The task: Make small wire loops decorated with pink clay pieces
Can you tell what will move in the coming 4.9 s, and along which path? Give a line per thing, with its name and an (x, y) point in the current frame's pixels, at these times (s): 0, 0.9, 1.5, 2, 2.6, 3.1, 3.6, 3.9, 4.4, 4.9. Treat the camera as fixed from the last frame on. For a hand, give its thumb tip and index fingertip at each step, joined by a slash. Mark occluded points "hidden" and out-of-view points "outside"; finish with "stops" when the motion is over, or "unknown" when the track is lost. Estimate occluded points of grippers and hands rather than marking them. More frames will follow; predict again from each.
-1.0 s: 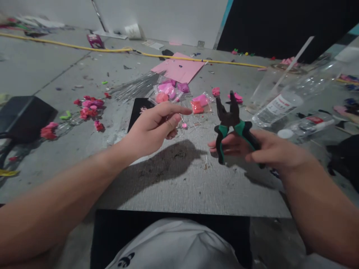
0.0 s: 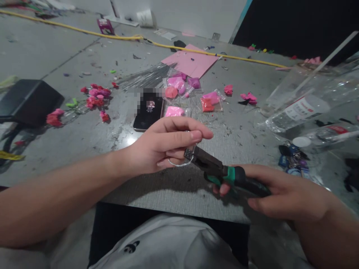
green-handled pliers: (225, 174) (227, 167) (226, 163) (222, 161) (214, 151) (232, 130) (250, 135) stops
small wire loop: (182, 155) (182, 146) (184, 143) hidden hidden hidden (204, 139) (203, 131) (203, 137) (207, 146)
left hand: (210, 134)/(209, 141) (205, 129)/(205, 130) (204, 131)/(205, 128) (199, 133)/(204, 133) (193, 130)/(201, 131) (193, 115)/(194, 112) (208, 146)/(214, 130) (196, 119)/(197, 121) (201, 122)/(195, 131) (206, 132)/(198, 143)
right hand: (249, 209)/(221, 192) (246, 201)/(226, 183) (240, 193)/(224, 180) (235, 183)/(229, 181) (229, 173)/(218, 163) (234, 144)/(235, 132) (207, 141)/(210, 140) (204, 119)/(209, 121) (209, 127)/(211, 129) (216, 131)/(213, 144)

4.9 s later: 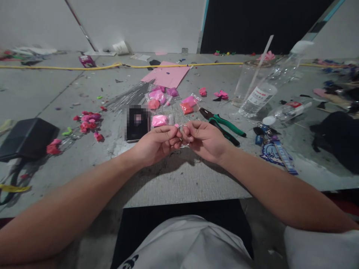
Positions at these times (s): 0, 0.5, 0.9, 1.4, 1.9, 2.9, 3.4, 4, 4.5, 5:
small wire loop: (183, 139) (184, 136) (180, 136) (180, 140) (182, 142) (179, 138) (179, 138) (179, 138) (178, 138) (175, 152)
left hand: (180, 128)/(177, 139) (175, 126)/(173, 131) (173, 127)/(169, 128) (171, 121)/(168, 130) (174, 123)/(170, 136) (173, 122)/(170, 135) (175, 124)/(170, 134) (175, 125)/(169, 131) (173, 125)/(168, 130) (137, 105)/(139, 106)
right hand: (184, 126)/(188, 136) (188, 126)/(182, 125) (183, 135)/(182, 128) (186, 130)/(185, 130) (186, 125)/(185, 136) (185, 121)/(182, 131) (185, 126)/(184, 128) (183, 137)/(185, 134) (181, 137)/(183, 134) (175, 145)/(178, 145)

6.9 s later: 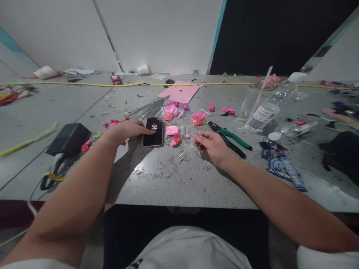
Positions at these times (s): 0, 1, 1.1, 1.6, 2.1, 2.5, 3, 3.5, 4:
small wire loop: (197, 147) (194, 148) (193, 148) (196, 144) (191, 147) (192, 143) (193, 144) (189, 146) (187, 145)
straight silver wire: (188, 148) (182, 152) (188, 144) (202, 128) (192, 138) (190, 136) (182, 140) (188, 138) (187, 138)

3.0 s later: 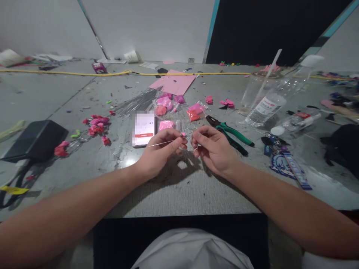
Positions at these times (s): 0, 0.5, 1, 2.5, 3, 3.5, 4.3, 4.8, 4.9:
small wire loop: (190, 144) (186, 146) (184, 145) (188, 147) (187, 147) (186, 146) (185, 147) (182, 148) (182, 148)
straight silver wire: (177, 140) (184, 137) (183, 136) (185, 137) (182, 138) (185, 136) stops
left hand: (182, 139)/(179, 139) (183, 140)/(184, 139) (180, 137)/(182, 139) (184, 141)/(189, 135) (185, 142)/(186, 136) (184, 141)/(182, 136) (183, 140)/(180, 141) stops
right hand: (193, 133)/(196, 137) (188, 138)/(194, 143) (188, 138)/(193, 142) (190, 136)/(196, 141) (189, 138)/(194, 141) (188, 138)/(193, 141) (189, 138)/(193, 144) (189, 137)/(189, 142) (187, 139)/(189, 143)

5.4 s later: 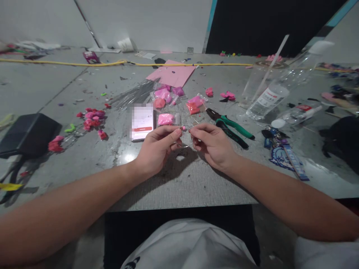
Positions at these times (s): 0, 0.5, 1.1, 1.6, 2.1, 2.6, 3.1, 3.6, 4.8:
straight silver wire: (187, 129) (187, 129) (186, 127) (185, 127) (184, 144) (182, 159) (178, 138) (191, 134) (180, 148)
left hand: (183, 131)/(181, 132) (182, 131)/(179, 132) (183, 130)/(180, 133) (181, 130)/(178, 132) (187, 141)/(185, 137) (191, 145)/(190, 147) (182, 131)/(181, 135) (176, 168)/(181, 167) (168, 178)/(175, 176)
right hand: (189, 130)/(193, 133) (190, 130)/(193, 133) (189, 130)/(191, 133) (189, 131)/(190, 134) (214, 109)/(221, 116) (194, 121)/(198, 129) (188, 116)/(191, 120) unknown

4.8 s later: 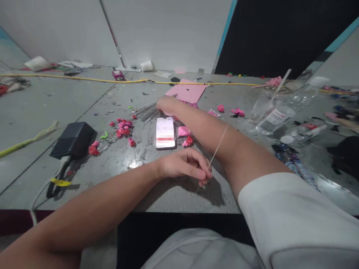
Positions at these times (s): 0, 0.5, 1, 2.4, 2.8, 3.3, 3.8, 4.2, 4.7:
straight silver wire: (214, 155) (213, 160) (222, 160) (203, 143) (203, 145) (206, 151) (203, 155) (197, 146) (197, 132)
left hand: (207, 179)/(209, 178) (211, 173)/(213, 172) (220, 178)/(218, 177) (207, 138)/(204, 139) (204, 137)/(201, 137) (210, 144)/(206, 143) (210, 149)/(207, 145) (198, 138)/(198, 132) (202, 139)/(201, 137)
right hand: (165, 110)/(161, 113) (178, 108)/(176, 108) unknown

